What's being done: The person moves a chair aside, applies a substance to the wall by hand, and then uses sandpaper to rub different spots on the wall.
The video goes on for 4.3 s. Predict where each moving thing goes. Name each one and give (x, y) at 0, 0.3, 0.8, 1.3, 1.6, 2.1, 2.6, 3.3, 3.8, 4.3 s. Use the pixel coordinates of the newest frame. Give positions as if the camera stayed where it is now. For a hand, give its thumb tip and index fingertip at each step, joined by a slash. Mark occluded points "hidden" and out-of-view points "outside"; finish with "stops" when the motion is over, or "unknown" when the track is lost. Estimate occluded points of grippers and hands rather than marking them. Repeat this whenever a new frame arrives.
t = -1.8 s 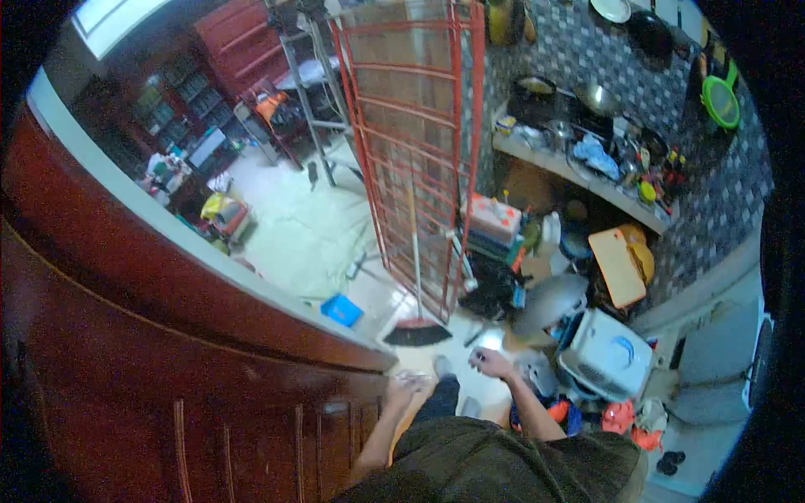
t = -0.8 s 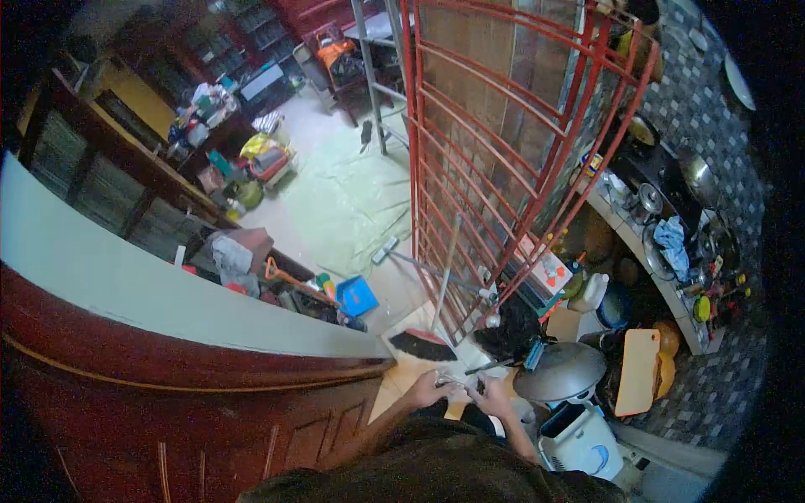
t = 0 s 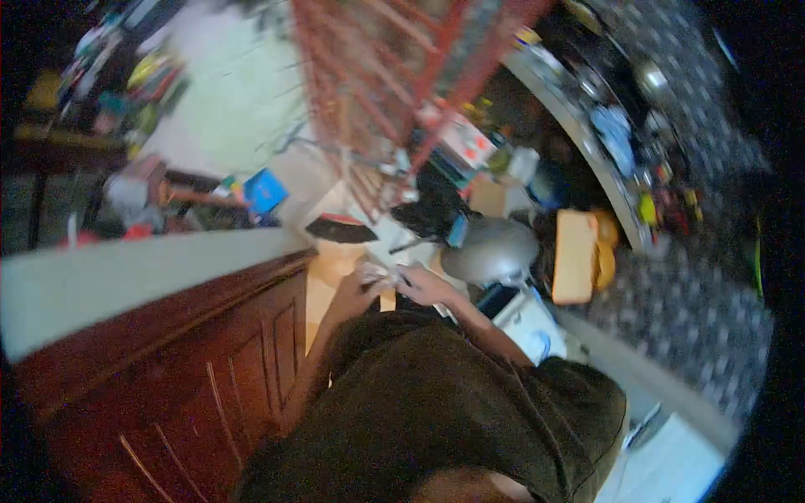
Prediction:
piece of sandpaper: hidden (462, 134) (462, 134) (462, 134) (468, 136) (470, 143) (348, 287) (251, 470) outside outside
left hand: (386, 286)/(384, 277) (391, 286)/(389, 277) (398, 289)/(395, 281) (368, 289)/(362, 282) (355, 313)/(350, 310) (360, 320)/(355, 319) (296, 375)/(295, 370) (250, 473)/(255, 472) outside outside
right hand: (395, 286)/(396, 278) (400, 289)/(402, 281) (403, 291)/(404, 281) (446, 192)/(452, 189) (458, 145)/(469, 140) (471, 151)/(467, 147) (355, 288)/(346, 280) (254, 454)/(253, 450) outside outside

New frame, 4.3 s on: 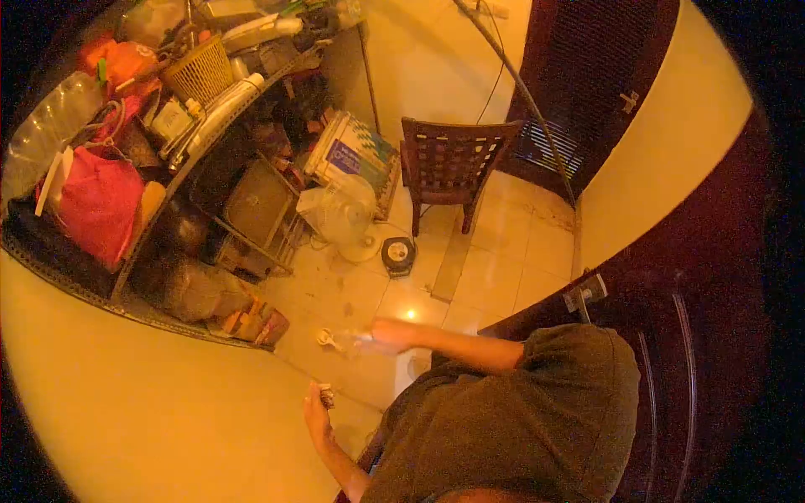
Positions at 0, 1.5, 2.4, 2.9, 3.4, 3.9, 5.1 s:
piece of sandpaper: (353, 338) (529, 131) (543, 151) (568, 181) (597, 185) (488, 86) (414, 82)
dark wooden chair: (453, 170) (458, 156) (462, 168) (481, 191) (477, 189) (512, 256) (512, 256)
left hand: (315, 384)/(327, 388) (431, 148)/(433, 147) (428, 157)/(431, 160) (449, 170)/(448, 168) (428, 167)/(429, 164) (318, 163)/(316, 163) (336, 108)/(338, 110)
right hand: (360, 346)/(347, 332) (539, 129)/(529, 123) (556, 154)/(544, 145) (583, 180)/(570, 173) (595, 182)/(595, 180) (482, 90)/(491, 79) (414, 87)/(411, 87)

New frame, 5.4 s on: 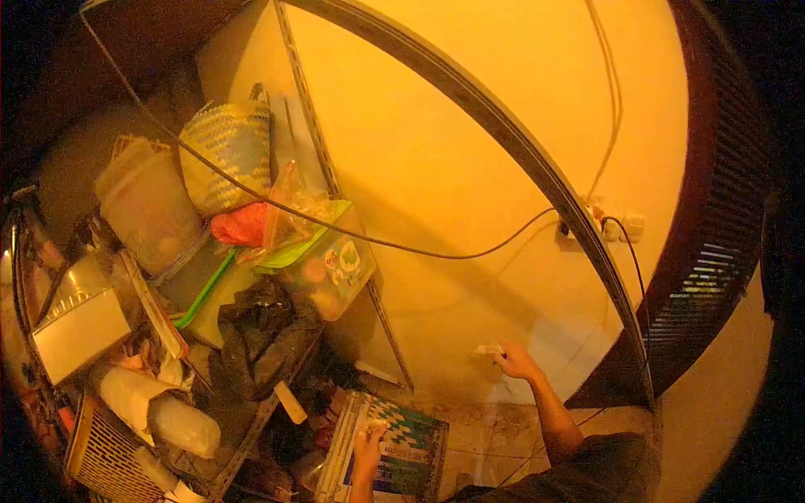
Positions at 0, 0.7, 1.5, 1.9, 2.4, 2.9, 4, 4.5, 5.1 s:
piece of sandpaper: (488, 352) (490, 267) (412, 57) (382, 137) (520, 310) (457, 99) (350, 62) (348, 69) (351, 57)
left hand: (382, 426)/(381, 427) (412, 322)/(411, 321) (393, 145)/(369, 127) (398, 141)/(377, 124) (401, 141)/(380, 122) (396, 142)/(375, 123) (396, 145)/(377, 125) unknown
right hand: (488, 354)/(487, 352) (495, 281)/(491, 267) (412, 71)/(405, 51) (395, 151)/(384, 136) (514, 308)/(512, 316) (463, 108)/(451, 93) (365, 55)/(351, 48) (361, 66)/(341, 61) (365, 55)/(345, 51)

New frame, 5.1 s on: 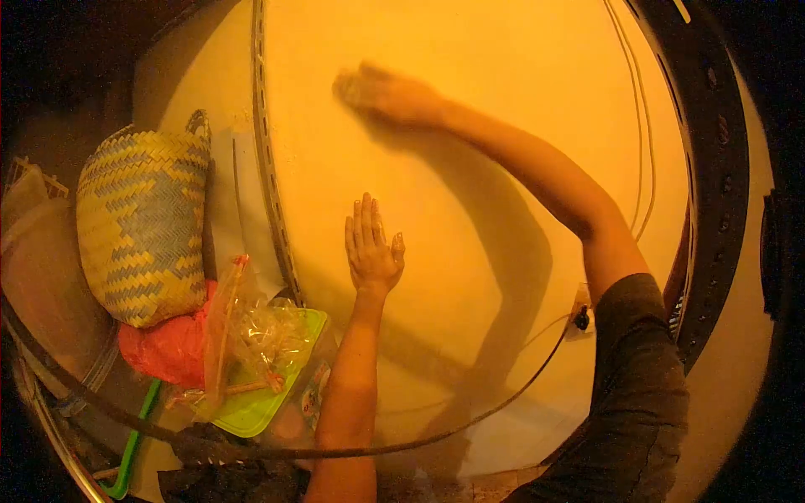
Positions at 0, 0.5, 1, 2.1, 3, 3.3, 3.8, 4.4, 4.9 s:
piece of sandpaper: (348, 89) (365, 48) (340, 107) (344, 78) (351, 102) (374, 116) (372, 128) (424, 72) (431, 91)
left hand: (396, 231)/(374, 199) (396, 231)/(374, 198) (395, 233)/(374, 200) (396, 230)/(375, 198) (395, 231)/(372, 199) (378, 186)/(360, 171) (363, 113)/(365, 124) (363, 141)/(336, 108) unknown
right hand: (368, 90)/(341, 78) (372, 69)/(347, 51) (358, 108)/(335, 92) (344, 92)/(342, 56) (358, 117)/(353, 81) (378, 144)/(371, 105) (378, 148)/(373, 116) (433, 103)/(417, 78) (448, 119)/(437, 91)

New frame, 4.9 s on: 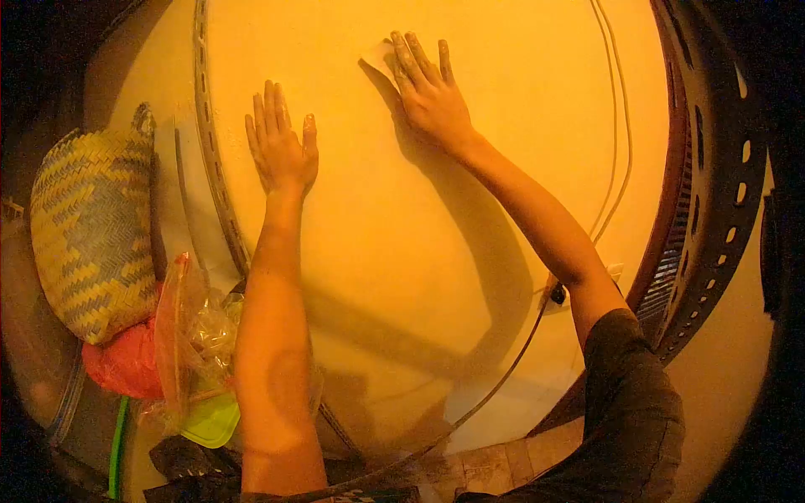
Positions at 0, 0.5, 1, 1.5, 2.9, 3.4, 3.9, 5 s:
piece of sandpaper: (381, 58) (347, 54) (347, 65) (339, 61) (378, 78) (367, 84) (341, 35) hidden
right hand: (401, 86)/(388, 57) (345, 75)/(340, 36) (347, 86)/(341, 49) (337, 81)/(332, 43) (386, 76)/(364, 63) (367, 79)/(349, 84) (347, 50)/(342, 38) (339, 67)/(324, 61)

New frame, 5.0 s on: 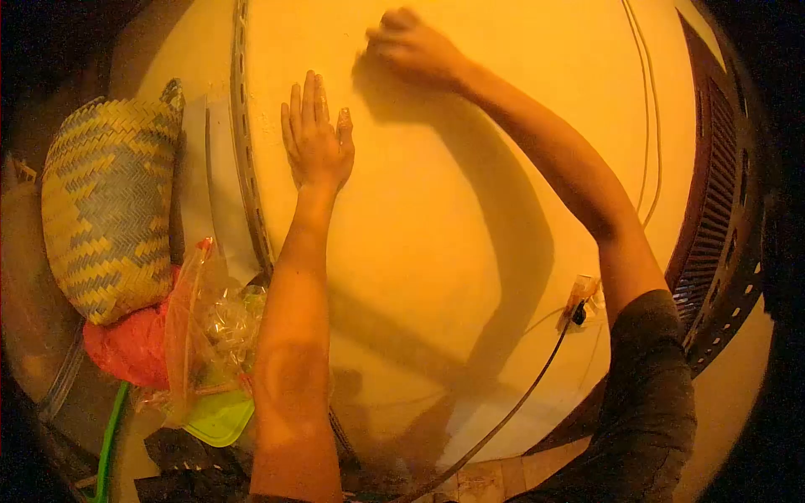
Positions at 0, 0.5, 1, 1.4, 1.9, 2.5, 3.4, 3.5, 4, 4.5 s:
right hand: (386, 64)/(371, 55) (389, 42)/(383, 32) (383, 89)/(371, 78) (376, 94)/(368, 84) (373, 31)/(368, 20) (339, 70)/(329, 57) (338, 16)/(338, 5) (331, 32)/(331, 22) (327, 68)/(328, 60) (349, 16)/(346, 8)

